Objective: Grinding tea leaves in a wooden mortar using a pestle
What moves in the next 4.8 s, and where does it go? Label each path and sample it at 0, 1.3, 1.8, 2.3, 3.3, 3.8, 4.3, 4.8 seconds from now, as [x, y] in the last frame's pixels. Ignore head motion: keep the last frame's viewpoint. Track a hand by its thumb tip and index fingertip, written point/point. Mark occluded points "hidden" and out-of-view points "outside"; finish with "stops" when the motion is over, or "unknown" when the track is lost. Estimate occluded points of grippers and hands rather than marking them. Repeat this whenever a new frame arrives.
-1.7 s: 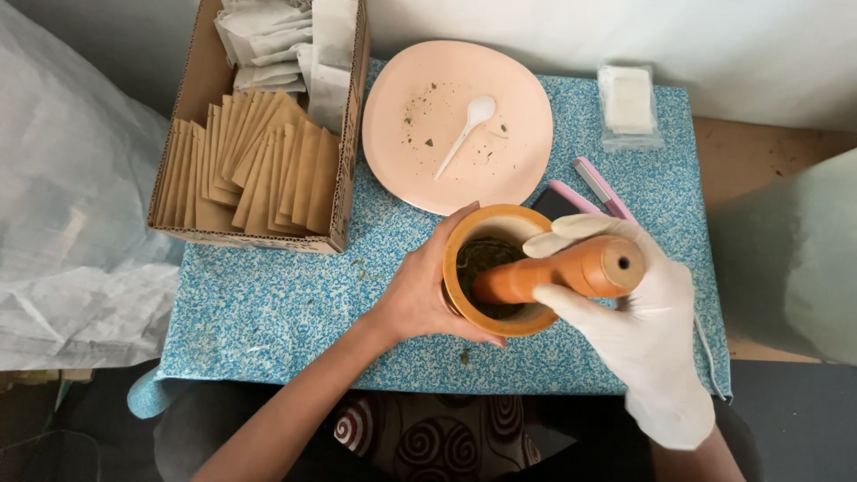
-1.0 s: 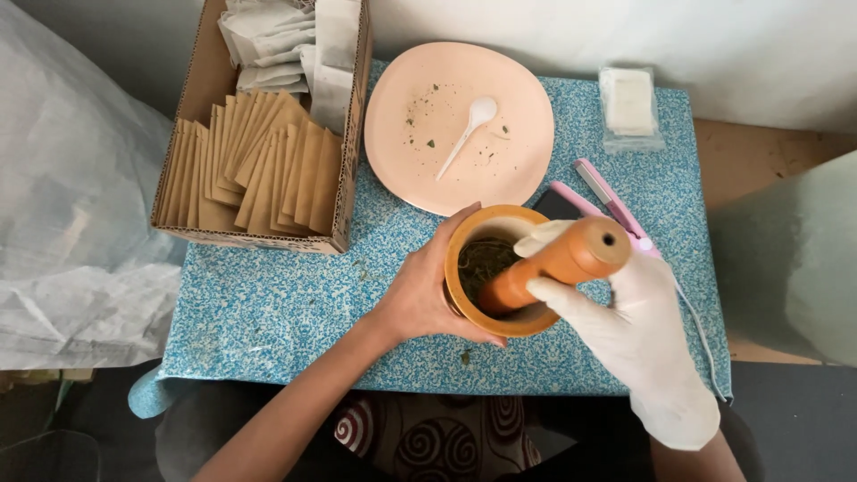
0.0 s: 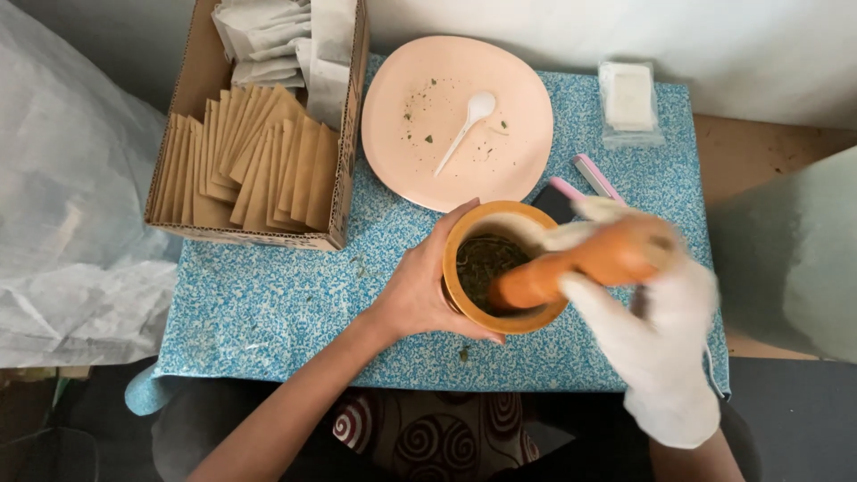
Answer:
wooden pestle: [584, 268] [581, 270] [544, 257] [545, 260] [537, 258] [553, 257] [548, 266] [541, 268]
right hand: [561, 273]/[565, 243] [591, 288]/[628, 243] [567, 274]/[621, 226] [561, 267]/[610, 227] [525, 270]/[564, 215] [537, 270]/[579, 231] [530, 275]/[554, 242] [521, 286]/[524, 263]

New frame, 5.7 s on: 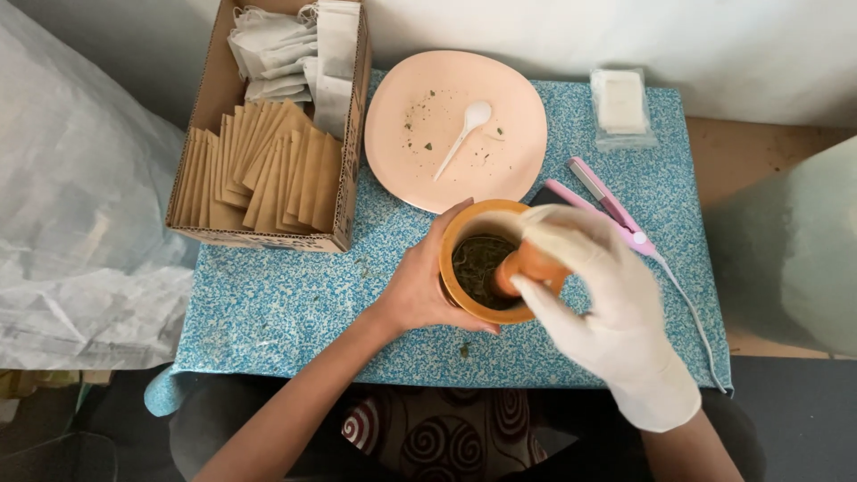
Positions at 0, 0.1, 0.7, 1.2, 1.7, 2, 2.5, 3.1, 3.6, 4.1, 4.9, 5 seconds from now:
wooden pestle: [533, 266] [541, 264] [535, 267] [531, 262] [525, 250] [526, 264] [535, 258] [552, 261] [553, 268] [534, 259] [537, 244] [538, 250]
right hand: [515, 280]/[526, 235] [521, 271]/[538, 235] [513, 281]/[542, 246] [516, 271]/[566, 235] [509, 267]/[555, 229] [506, 282]/[546, 245] [515, 271]/[551, 231] [526, 265]/[551, 233] [533, 270]/[562, 236] [521, 270]/[551, 230] [533, 257]/[585, 213] [533, 260]/[591, 221]

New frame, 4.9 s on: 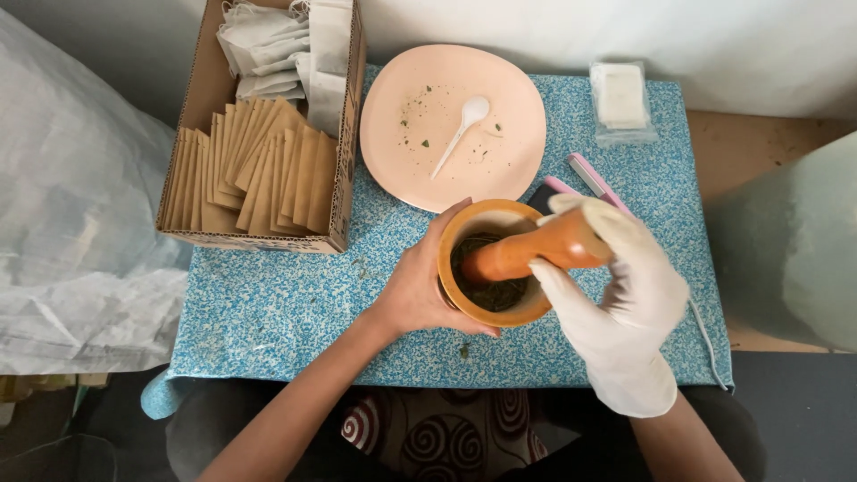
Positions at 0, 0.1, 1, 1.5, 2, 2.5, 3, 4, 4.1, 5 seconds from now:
wooden pestle: [538, 249] [539, 255] [532, 271] [520, 269] [521, 282] [543, 272] [535, 260] [539, 248] [547, 254] [534, 267]
right hand: [533, 262]/[587, 217] [533, 265]/[594, 226] [514, 288]/[552, 259] [503, 286]/[504, 273] [508, 295]/[490, 293] [529, 286]/[532, 259] [538, 271]/[572, 225] [554, 254]/[604, 210] [555, 258]/[607, 213] [536, 278]/[588, 236]

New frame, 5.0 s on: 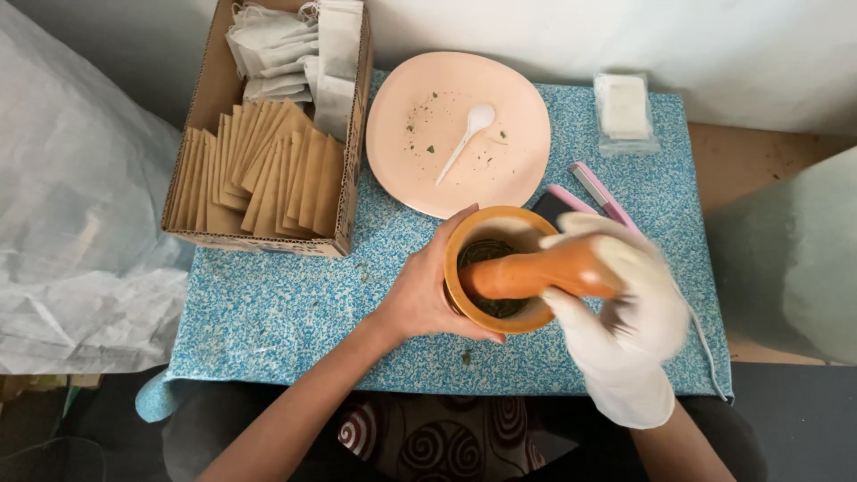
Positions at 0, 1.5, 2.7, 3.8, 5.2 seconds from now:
wooden pestle: [545, 272] [569, 284] [526, 286] [562, 290] [548, 261]
right hand: [546, 284]/[601, 243] [568, 300]/[639, 275] [537, 327]/[543, 274] [545, 305]/[558, 281] [577, 259]/[609, 217]

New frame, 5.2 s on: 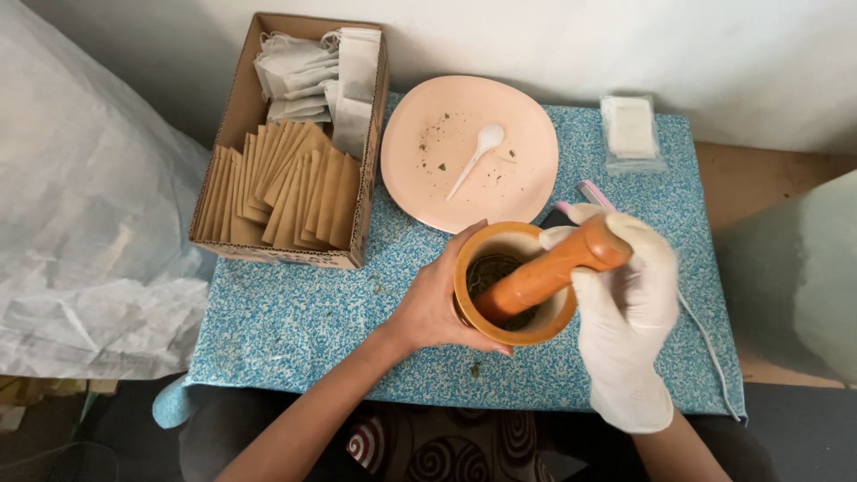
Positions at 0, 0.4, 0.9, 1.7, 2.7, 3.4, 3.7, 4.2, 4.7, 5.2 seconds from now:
wooden pestle: [554, 270] [568, 280] [571, 296] [583, 317] [565, 309] [568, 318] [573, 318] [585, 309] [561, 308] [542, 315]
right hand: [582, 268]/[612, 228] [608, 266]/[643, 219] [684, 261]/[657, 316] [633, 344]/[656, 371] [584, 342]/[622, 360] [643, 347]/[610, 371] [664, 332]/[617, 366] [606, 336]/[633, 353] [622, 334]/[595, 361] [600, 353]/[572, 374]

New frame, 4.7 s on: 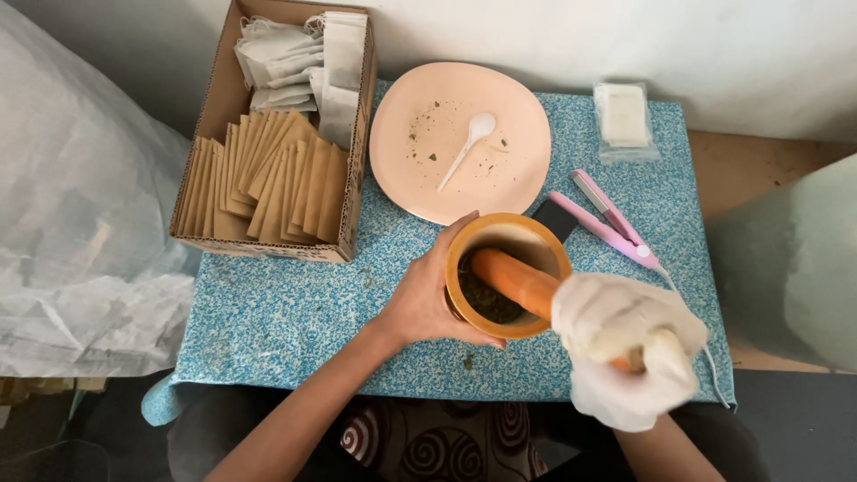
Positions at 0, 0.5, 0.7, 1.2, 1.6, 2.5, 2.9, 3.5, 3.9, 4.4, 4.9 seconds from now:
wooden pestle: [554, 304] [535, 311] [542, 315] [551, 304] [554, 314] [537, 330] [537, 322] [570, 273] [567, 264] stops
right hand: [616, 330]/[589, 358] [594, 350]/[565, 372] [612, 374]/[580, 378] [637, 351]/[573, 369] [574, 374]/[565, 388] [540, 395]/[519, 414] [538, 356]/[523, 382] [614, 231]/[583, 284] [589, 225]/[587, 259] [633, 189]/[634, 241] [647, 186]/[639, 229]

